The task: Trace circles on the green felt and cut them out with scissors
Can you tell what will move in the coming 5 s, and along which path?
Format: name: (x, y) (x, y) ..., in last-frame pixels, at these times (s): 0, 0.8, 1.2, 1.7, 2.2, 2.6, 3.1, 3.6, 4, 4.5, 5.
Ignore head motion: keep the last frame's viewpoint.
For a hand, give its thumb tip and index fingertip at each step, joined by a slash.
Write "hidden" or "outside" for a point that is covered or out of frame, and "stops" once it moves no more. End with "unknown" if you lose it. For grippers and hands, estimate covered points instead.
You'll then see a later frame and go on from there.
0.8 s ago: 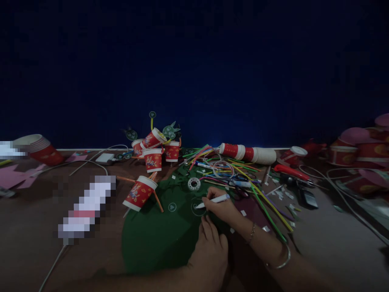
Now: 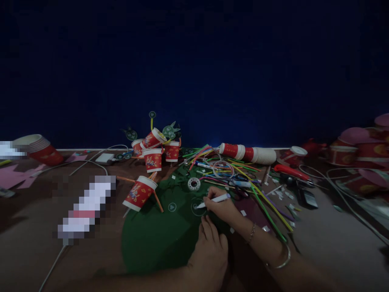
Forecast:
white marker pen: (213, 201) (212, 202) (214, 201) (214, 198) (213, 199) (214, 196) (212, 200) (213, 199) (212, 200) (218, 191) (215, 197)
right hand: (204, 199)/(209, 202) (203, 200)/(208, 202) (205, 198)/(210, 202) (205, 194)/(210, 198) (204, 196)/(209, 199) (204, 194)/(209, 198) (202, 197)/(207, 200) (202, 195)/(208, 199) (201, 199)/(206, 202) (209, 184)/(214, 193) (203, 194)/(210, 198)

